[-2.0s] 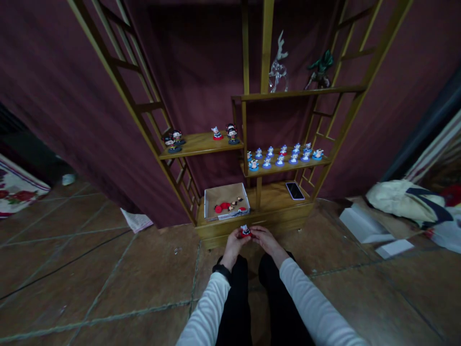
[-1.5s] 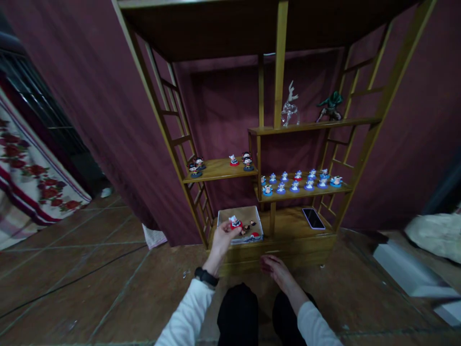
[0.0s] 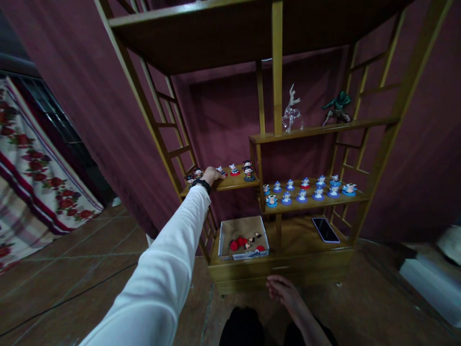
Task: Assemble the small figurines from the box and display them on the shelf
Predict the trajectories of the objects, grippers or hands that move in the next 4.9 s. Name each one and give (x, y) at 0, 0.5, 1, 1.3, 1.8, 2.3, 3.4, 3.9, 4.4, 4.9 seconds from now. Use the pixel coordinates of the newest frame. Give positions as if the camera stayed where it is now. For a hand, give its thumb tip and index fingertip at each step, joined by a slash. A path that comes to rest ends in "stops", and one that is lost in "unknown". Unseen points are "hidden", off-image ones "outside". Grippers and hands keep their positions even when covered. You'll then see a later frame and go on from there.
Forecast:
left hand: (230, 176)/(224, 174) (229, 177)/(224, 176) (231, 173)/(225, 158) (234, 178)/(234, 165) (237, 177)/(238, 171) (236, 176)/(237, 170) (228, 178)/(219, 163) unknown
right hand: (271, 281)/(271, 281) (272, 282)/(272, 281) (271, 283)/(271, 282) (271, 284)/(271, 283) (270, 284)/(270, 284) (271, 285)/(270, 285) (270, 287)/(270, 288) (269, 287)/(269, 288) (271, 287)/(271, 287) (267, 260)/(267, 260)

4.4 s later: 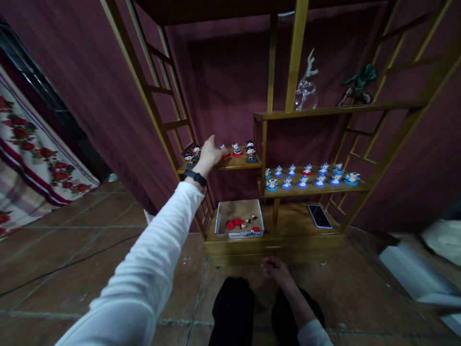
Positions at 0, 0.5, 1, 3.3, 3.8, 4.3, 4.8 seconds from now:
round red figurine base: (230, 226) hidden hidden (218, 214) (241, 215) stops
black-haired figurine in red outfit: hidden hidden hidden (240, 220) (250, 214) stops
left hand: (228, 153)/(217, 138) (226, 224)/(222, 217) (217, 219)/(213, 216) (219, 214)/(217, 213) (241, 216)/(241, 214) (245, 214)/(246, 212) (246, 216)/(245, 215)
right hand: (263, 264)/(263, 264) (261, 241)/(261, 241) (237, 218)/(234, 219) (236, 217)/(240, 218) (249, 215)/(251, 212) stops

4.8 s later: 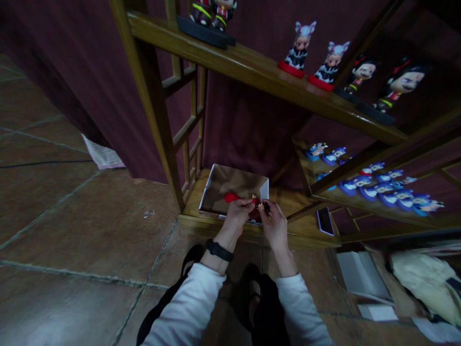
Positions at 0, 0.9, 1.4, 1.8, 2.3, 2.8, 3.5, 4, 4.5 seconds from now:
round red figurine base: (254, 204) (254, 210) (255, 210) (255, 212) (266, 200) (261, 212) (258, 213) (256, 214) (253, 213)

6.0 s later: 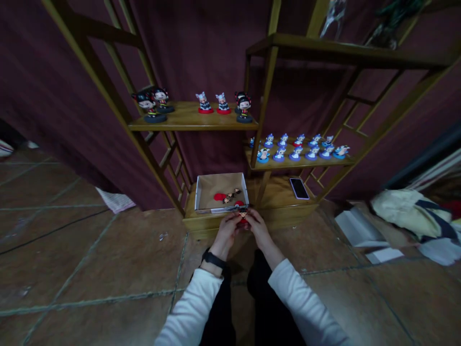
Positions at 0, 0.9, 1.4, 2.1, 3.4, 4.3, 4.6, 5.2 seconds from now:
round red figurine base: (243, 223) (249, 243) (247, 250) (250, 249) (248, 247) (249, 250) (246, 244) (245, 243)
black-haired figurine in red outfit: (243, 212) (252, 253) (246, 240) (249, 238) (249, 239) (249, 240) (252, 238) (253, 238)
left hand: (244, 217)/(242, 215) (251, 256)/(246, 242) (247, 244)/(247, 237) (251, 244)/(249, 239) (251, 243)/(249, 239) (251, 243)/(250, 240) (255, 249)/(252, 239) (254, 250)/(248, 235)
right hand: (247, 217)/(246, 212) (253, 255)/(255, 249) (250, 245)/(250, 241) (251, 243)/(252, 234) (251, 247)/(251, 240) (251, 245)/(251, 240) (253, 242)/(252, 237) (253, 246)/(253, 238)

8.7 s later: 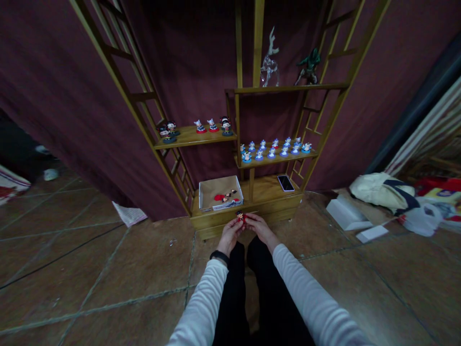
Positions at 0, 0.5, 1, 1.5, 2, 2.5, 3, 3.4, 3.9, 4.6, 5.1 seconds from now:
black-haired figurine in red outfit: (240, 217) (239, 215) (240, 216) (243, 225) (240, 216) (245, 217) (249, 218) (249, 217) (243, 217) stops

